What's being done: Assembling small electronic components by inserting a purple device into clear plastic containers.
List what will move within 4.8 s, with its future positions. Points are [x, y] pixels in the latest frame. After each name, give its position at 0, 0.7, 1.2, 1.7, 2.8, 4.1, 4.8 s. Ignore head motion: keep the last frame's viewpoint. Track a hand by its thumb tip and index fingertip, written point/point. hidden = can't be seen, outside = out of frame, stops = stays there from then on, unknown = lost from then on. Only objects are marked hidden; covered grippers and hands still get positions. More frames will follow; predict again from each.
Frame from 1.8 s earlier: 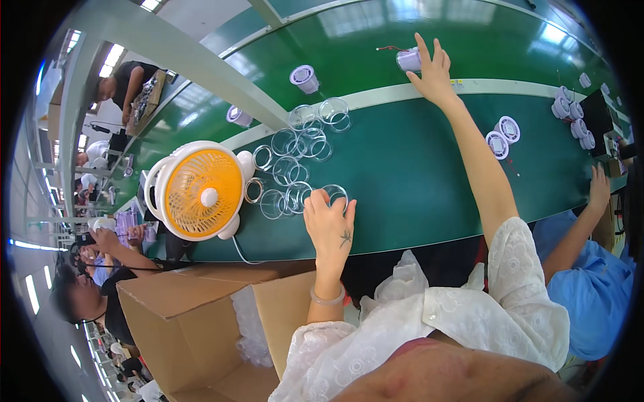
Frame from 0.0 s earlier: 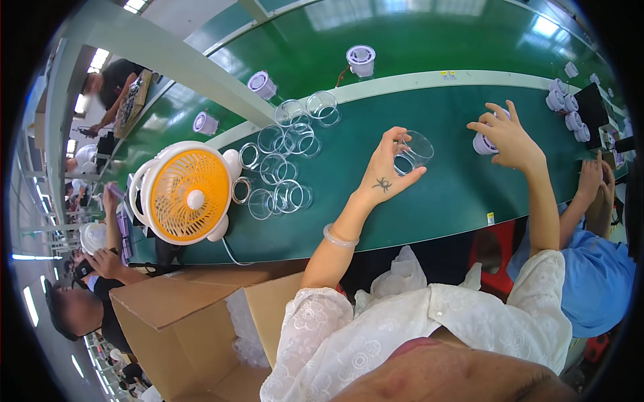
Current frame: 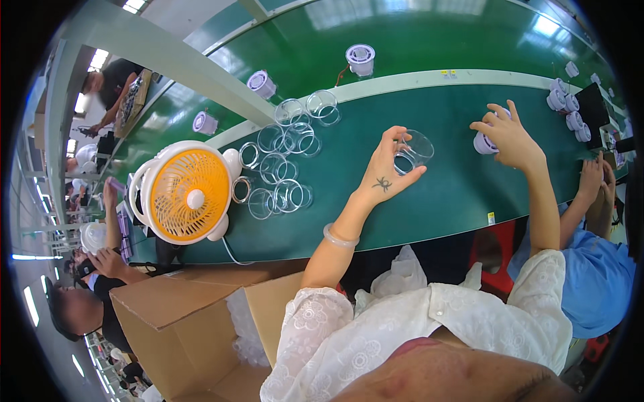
purple device with red wire: [486, 143] [436, 125] [441, 125] [452, 121] [446, 110] [432, 128] [427, 141]
clear plastic container: [412, 152] [403, 141] [404, 142] [401, 148] [401, 132] [391, 130] [410, 148]
left hand: [422, 171]/[403, 130] [409, 157]/[383, 137] [410, 162]/[382, 129] [410, 171]/[394, 127] [409, 156]/[398, 145] [400, 149]/[399, 140] [397, 153]/[400, 156]
right hand: [499, 156]/[473, 127] [432, 138]/[445, 93] [436, 139]/[446, 91] [465, 114]/[461, 93] [460, 100]/[442, 106] [428, 144]/[431, 113] [426, 155]/[425, 127]

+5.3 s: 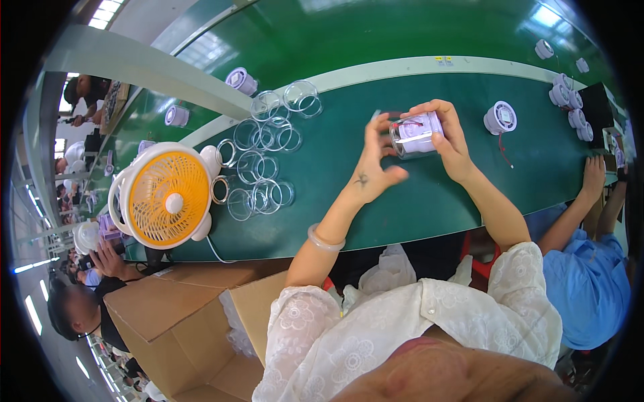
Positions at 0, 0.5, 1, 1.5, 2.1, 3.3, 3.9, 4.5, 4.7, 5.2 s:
purple device with red wire: [420, 133] [422, 164] [414, 169] [411, 129] [407, 35] [349, 32] stops
purple device with red wire: [500, 118] [500, 118] [500, 118] [500, 118] [500, 118] [452, 115] [458, 131] [449, 106] [444, 107] [445, 116]
clear plastic container: [411, 135] [421, 164] [413, 169] [409, 129] [406, 35] [349, 35] stops
clear plastic container: [302, 98] [302, 98] [302, 98] [302, 98] [307, 92] [388, 132] [381, 142] [368, 138] [379, 132] [392, 135]
left hand: [410, 167]/[387, 116] [427, 188]/[408, 142] [426, 187]/[412, 143] [380, 134]/[351, 105] [334, 116]/[334, 103] [397, 152]/[376, 108] [398, 160]/[366, 115] [395, 155]/[354, 112] [394, 151]/[352, 119] [398, 154]/[377, 149]
right hand: [432, 134]/[422, 109] [428, 129]/[409, 146] [439, 203]/[405, 148] [427, 138]/[417, 100] [406, 40]/[431, 18] [440, 134]/[459, 84] [471, 118]/[448, 101] [461, 100]/[434, 125] [459, 102]/[428, 114] [445, 133]/[440, 107]

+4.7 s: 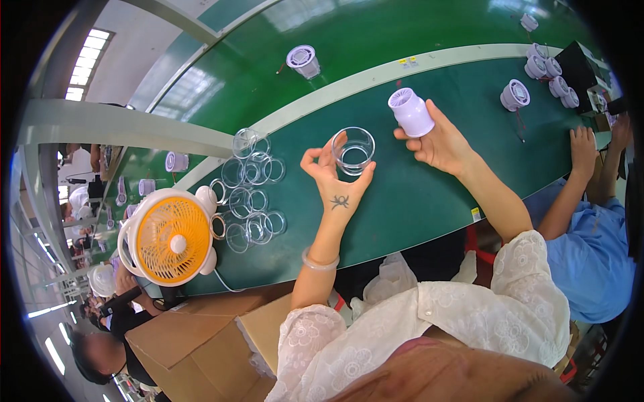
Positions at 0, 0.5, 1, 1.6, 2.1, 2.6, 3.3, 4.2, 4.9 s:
purple device with red wire: [411, 113] [412, 122] [409, 128] [409, 128] [395, 152] [399, 157] [409, 172] [400, 168] [391, 157]
clear plastic container: [353, 151] [364, 152] [363, 152] [366, 151] [369, 160] [386, 165] [406, 173] [395, 170] [388, 160]
left hand: [372, 165]/[326, 143] [377, 168]/[353, 167] [373, 167]/[366, 165] [379, 170]/[374, 154] [376, 164]/[374, 163] [380, 173]/[358, 168] [417, 193]/[390, 152] [414, 191]/[380, 155] [378, 174]/[340, 142]
right hand: [428, 103]/[399, 121] [420, 138]/[406, 114] [417, 142]/[395, 139] [418, 139]/[396, 140] [403, 165]/[390, 133] [413, 166]/[390, 137] [413, 123]/[384, 135] [429, 176]/[395, 132] [414, 145]/[381, 127]

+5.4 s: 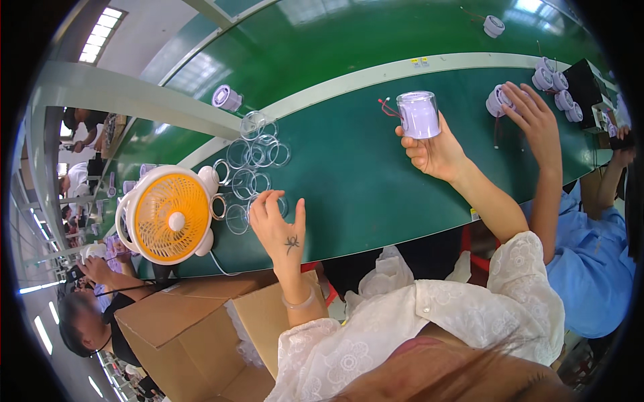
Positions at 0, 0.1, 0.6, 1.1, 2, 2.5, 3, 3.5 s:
purple device with red wire: [419, 115] [415, 116] [391, 38] [356, 120] [355, 138] [356, 130] [353, 115] [394, 36]
clear plastic container: [419, 114] [414, 114] [390, 37] [355, 118] [354, 135] [355, 128] [351, 114] [394, 37]
clear plastic container: [269, 207] [269, 207] [311, 197] [293, 126] [292, 129] [300, 129] [309, 123] [358, 131]
left hand: [300, 201]/[282, 193] [300, 201]/[281, 191] [327, 197]/[324, 186] [307, 132]/[297, 107] [391, 162]/[328, 105] [376, 153]/[332, 106] [365, 139]/[336, 110] [377, 151]/[390, 131]
right hand: [432, 104]/[399, 130] [430, 105]/[397, 131] [404, 28]/[397, 33] [389, 85]/[337, 121] [387, 101]/[339, 131] [405, 89]/[352, 110] [391, 88]/[360, 104] [393, 45]/[397, 23]

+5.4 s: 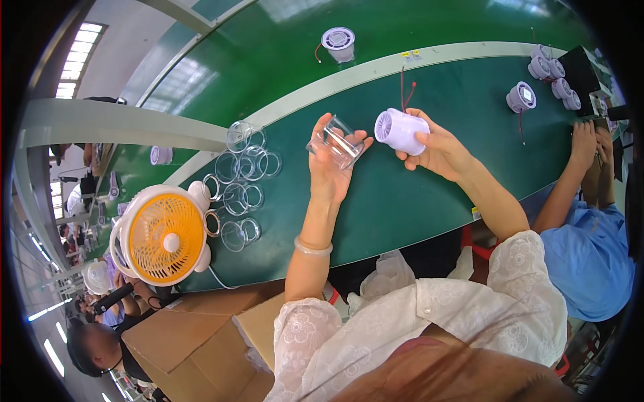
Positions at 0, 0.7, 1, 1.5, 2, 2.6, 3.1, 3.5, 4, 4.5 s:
purple device with red wire: [401, 132] [418, 115] [420, 121] [403, 137] [389, 141] [402, 149] [412, 168] [410, 177] [412, 173] [389, 153]
clear plastic container: [337, 143] [371, 147] [361, 138] [362, 136] [371, 149] [388, 150] [410, 168] [409, 175] [411, 171] [388, 151]
left hand: [319, 152]/[332, 114] [391, 163]/[374, 142] [376, 152]/[356, 121] [374, 147]/[365, 150] [358, 141]/[363, 150] [408, 175]/[381, 129] [421, 187]/[394, 150] [426, 193]/[404, 151] [424, 195]/[396, 148] [408, 165]/[372, 136]
right hand: [423, 113]/[399, 114] [420, 130]/[425, 98] [425, 132]/[413, 114] [409, 150]/[404, 112] [396, 154]/[386, 119] [422, 160]/[397, 121] [425, 116]/[395, 140] [447, 206]/[395, 155] [435, 124]/[393, 145] [394, 173]/[387, 137]

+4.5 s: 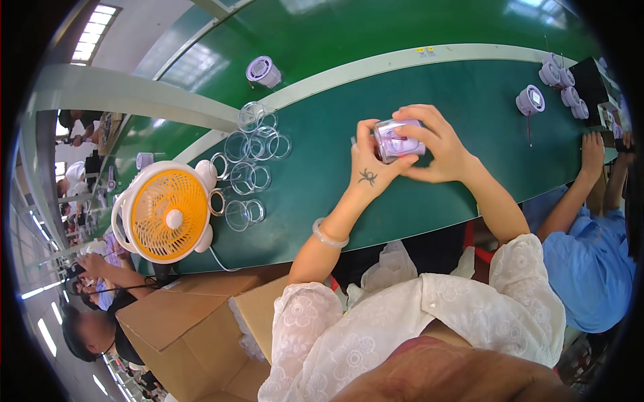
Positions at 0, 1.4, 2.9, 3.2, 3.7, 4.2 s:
purple device with red wire: [401, 140] [438, 111] [395, 132] [394, 29] [371, 20] [358, 23]
clear plastic container: [399, 140] [438, 109] [395, 132] [393, 29] [371, 22] [359, 25]
clear plastic container: [270, 144] [270, 144] [270, 144] [296, 138] [343, 130] [363, 122]
left hand: [417, 155]/[383, 125] [397, 144]/[385, 113] [337, 117]/[384, 110] [293, 139]/[268, 129] [355, 144]/[350, 139] [383, 139]/[355, 107]
right hand: [403, 162]/[398, 125] [466, 102]/[414, 91] [401, 160]/[409, 106] [396, 43]/[395, 5] [382, 42]/[377, 14] [529, 120]/[518, 78]

